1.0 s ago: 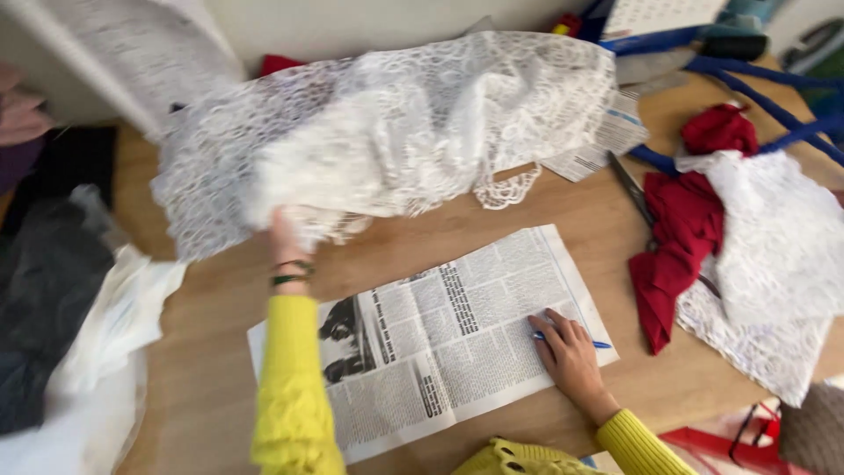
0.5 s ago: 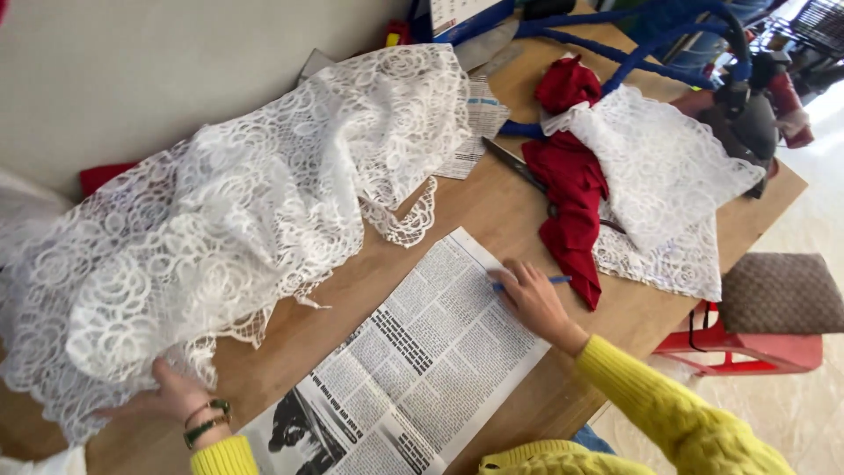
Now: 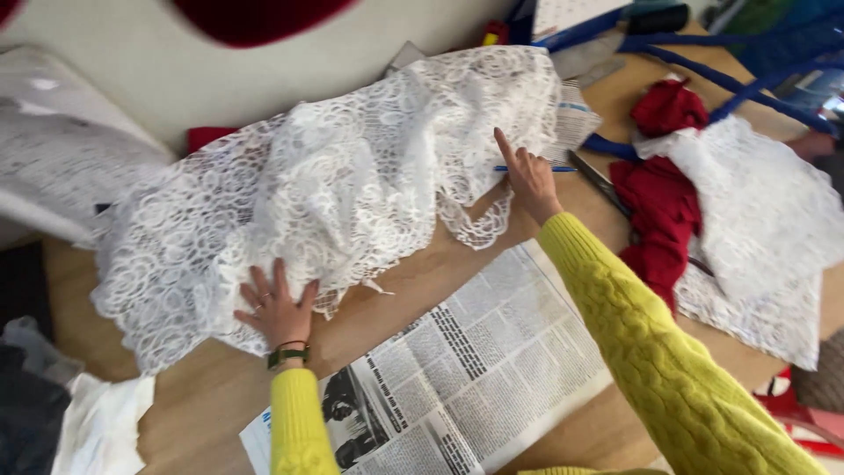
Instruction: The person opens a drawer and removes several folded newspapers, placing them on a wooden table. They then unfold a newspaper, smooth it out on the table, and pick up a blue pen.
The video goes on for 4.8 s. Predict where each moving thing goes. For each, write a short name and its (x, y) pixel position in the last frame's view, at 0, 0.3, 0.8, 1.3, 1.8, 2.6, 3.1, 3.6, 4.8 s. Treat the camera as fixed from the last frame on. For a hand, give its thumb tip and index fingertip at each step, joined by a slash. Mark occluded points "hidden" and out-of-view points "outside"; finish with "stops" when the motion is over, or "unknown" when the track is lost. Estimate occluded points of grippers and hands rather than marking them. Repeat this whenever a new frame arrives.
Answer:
white lace fabric: (336, 198) (341, 193) (274, 225) (286, 228) (285, 226) (263, 192) stops
blue pen: (534, 169) (509, 145) (271, 282) (471, 173) (439, 165) (456, 292) (439, 424) outside outside
thin blue pen refill: hidden hidden (414, 164) (414, 164) (413, 167) (432, 297) (404, 454) outside outside
left hand: (316, 284)/(277, 261) (317, 281)/(278, 259) (256, 310)/(251, 306) (295, 286)/(270, 269) (300, 283)/(273, 268) (404, 454)/(397, 442) outside outside outside
right hand: (514, 166)/(497, 131) (488, 138)/(482, 132) (257, 270)/(232, 276) (425, 173)/(427, 155) (420, 171)/(417, 168) (437, 269)/(439, 275) (411, 423)/(403, 426) outside outside

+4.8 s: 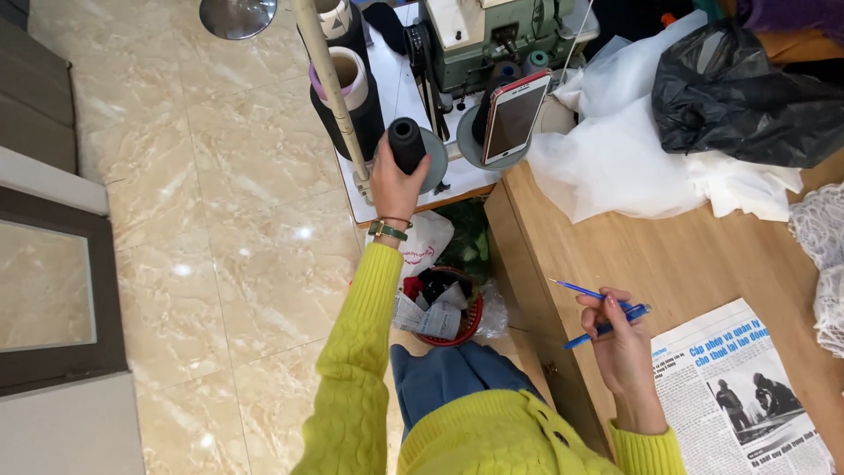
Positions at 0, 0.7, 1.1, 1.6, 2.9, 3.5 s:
blue pen: (607, 327) (612, 331) (620, 340) (623, 342) (502, 223) (463, 191)
thin blue pen refill: (588, 293) (595, 297) (602, 303) (608, 306) (466, 188) (428, 151)
white smartphone in red case: (514, 119) (514, 119) (516, 120) (609, 196) (515, 118) (515, 118)
left hand: (427, 156)/(389, 128) (433, 159)/(376, 117) (499, 148)/(489, 138) (569, 208)/(568, 197) (454, 263)/(454, 249) (414, 333)/(413, 323)
right hand: (609, 299)/(605, 295) (614, 303)/(610, 299) (623, 311)/(619, 306) (628, 313)/(624, 309) (470, 212)/(461, 191) (454, 180)/(429, 147)

